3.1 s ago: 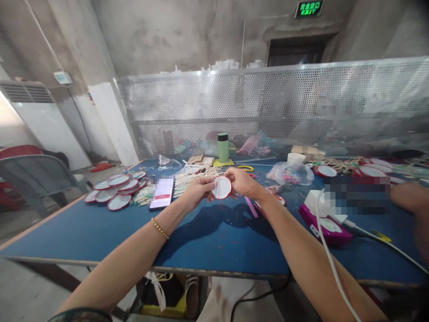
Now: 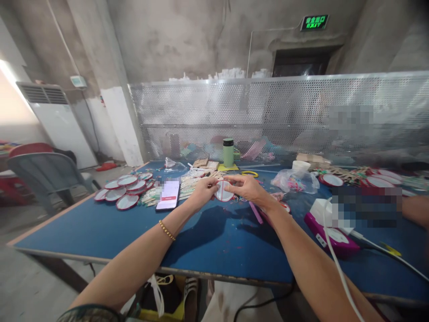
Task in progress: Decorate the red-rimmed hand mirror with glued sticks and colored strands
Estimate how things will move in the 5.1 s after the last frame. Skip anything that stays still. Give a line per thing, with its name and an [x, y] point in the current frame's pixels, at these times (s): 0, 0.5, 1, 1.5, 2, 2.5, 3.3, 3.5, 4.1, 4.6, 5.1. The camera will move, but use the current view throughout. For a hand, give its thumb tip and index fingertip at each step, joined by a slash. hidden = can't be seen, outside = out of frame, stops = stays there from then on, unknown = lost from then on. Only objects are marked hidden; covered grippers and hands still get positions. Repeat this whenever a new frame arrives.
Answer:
small red-rimmed round mirror: [224, 191] [224, 190] [218, 180] [217, 179] [218, 180] [220, 183] [225, 194] stops
left hand: [220, 187]/[220, 189] [220, 186]/[220, 190] [213, 177]/[217, 177] [211, 178]/[214, 177] [212, 178]/[215, 179] [217, 179]/[218, 180] [220, 192]/[222, 194] stops
right hand: [223, 188]/[220, 179] [221, 188]/[217, 186] [218, 182]/[217, 189] [221, 190]/[217, 188] [222, 190]/[217, 186] [228, 186]/[224, 182] [260, 181]/[258, 184] [258, 182]/[254, 185] [261, 184]/[257, 186] [260, 181]/[257, 184] [258, 181]/[255, 182]

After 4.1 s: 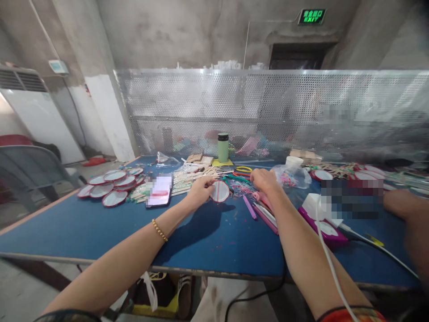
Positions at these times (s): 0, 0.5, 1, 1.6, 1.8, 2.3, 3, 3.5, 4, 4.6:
small red-rimmed round mirror: [219, 191] [220, 191] [219, 192] [217, 182] [217, 184] [219, 185] [219, 189] [215, 181] stops
left hand: [213, 189]/[219, 188] [212, 190]/[218, 190] [213, 191]/[218, 189] [215, 181]/[215, 179] [217, 181]/[217, 178] [219, 182]/[221, 179] [220, 183]/[220, 182] [217, 178]/[217, 177] [213, 177]/[214, 175] [214, 182]/[217, 177]
right hand: [256, 180]/[251, 181] [255, 177]/[252, 180] [253, 177]/[249, 178] [222, 181]/[225, 181] [217, 179]/[224, 183] [219, 182]/[225, 185] [227, 166]/[228, 173] [227, 186]/[222, 185] [219, 182]/[219, 172] [215, 184]/[213, 174]

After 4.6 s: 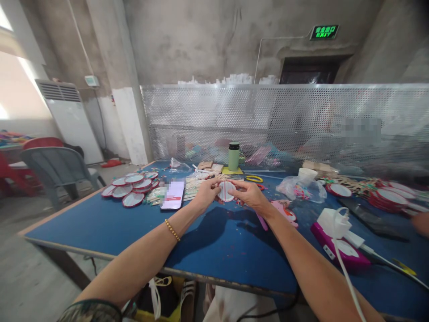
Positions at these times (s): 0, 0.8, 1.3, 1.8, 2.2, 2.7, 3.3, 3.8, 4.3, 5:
small red-rimmed round mirror: [226, 191] [225, 189] [221, 184] [221, 183] [221, 183] [225, 186] [224, 188] [228, 190] stops
left hand: [225, 189]/[228, 185] [222, 187]/[227, 184] [216, 184]/[222, 179] [216, 182]/[222, 177] [215, 181]/[221, 176] [220, 184]/[226, 181] [218, 186]/[225, 184] [220, 188]/[228, 187] stops
right hand: [227, 191]/[224, 181] [226, 188]/[223, 188] [228, 182]/[226, 188] [228, 182]/[226, 186] [229, 182]/[227, 185] [237, 176]/[233, 182] [232, 190]/[230, 188] [236, 182]/[235, 185] [235, 185]/[233, 188] [236, 186]/[233, 188]

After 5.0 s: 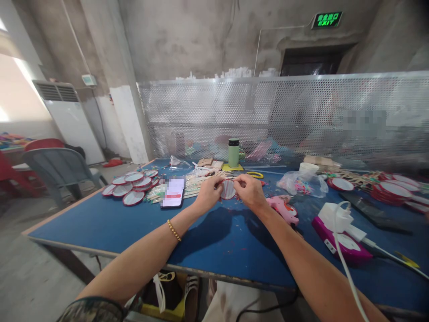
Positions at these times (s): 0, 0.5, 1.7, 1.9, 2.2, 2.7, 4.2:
small red-rimmed round mirror: [227, 189] [228, 189] [223, 176] [225, 175] [229, 180] [226, 188] [229, 197]
left hand: [220, 188]/[228, 186] [221, 187]/[229, 185] [215, 173]/[221, 173] [215, 172]/[223, 168] [217, 178]/[225, 172] [220, 180]/[228, 183] [226, 191]/[229, 195]
right hand: [236, 182]/[233, 185] [234, 181]/[230, 183] [233, 180]/[231, 179] [238, 174]/[237, 174] [232, 180]/[230, 172] [234, 180]/[229, 181] [232, 190]/[231, 199]

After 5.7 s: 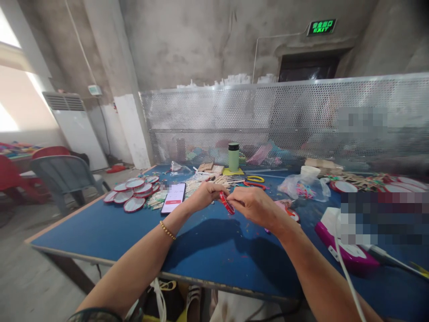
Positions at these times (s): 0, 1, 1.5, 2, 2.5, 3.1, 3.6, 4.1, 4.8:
small red-rimmed round mirror: [227, 203] [226, 204] [227, 204] [227, 204] [227, 204] [227, 203] [229, 196] [230, 196] [212, 178]
left hand: [222, 196]/[230, 199] [224, 197]/[229, 202] [227, 198]/[230, 203] [226, 198]/[231, 202] [226, 197]/[230, 203] [227, 198]/[230, 202] [227, 194]/[228, 197] [225, 202]/[225, 202] [206, 180]/[204, 184]
right hand: [230, 199]/[233, 210] [230, 200]/[232, 211] [234, 201]/[234, 210] [236, 202]/[234, 210] [235, 202]/[233, 210] [234, 201]/[233, 210] [241, 186]/[238, 191] [238, 190]/[238, 198] [246, 178]/[245, 183]

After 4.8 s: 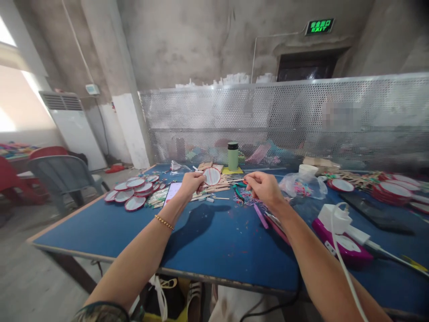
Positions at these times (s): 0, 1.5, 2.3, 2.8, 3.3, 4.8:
small red-rimmed round mirror: [212, 176] [224, 192] stops
flat pale wooden stick: hidden hidden hidden hidden [246, 170] [242, 213]
left hand: [206, 178]/[204, 183] [226, 154]/[225, 158] unknown
right hand: [245, 176]/[244, 181] [257, 164]/[260, 175] [265, 162]/[263, 168] [263, 164]/[259, 169] [256, 169]/[254, 175] [273, 214]/[274, 218]

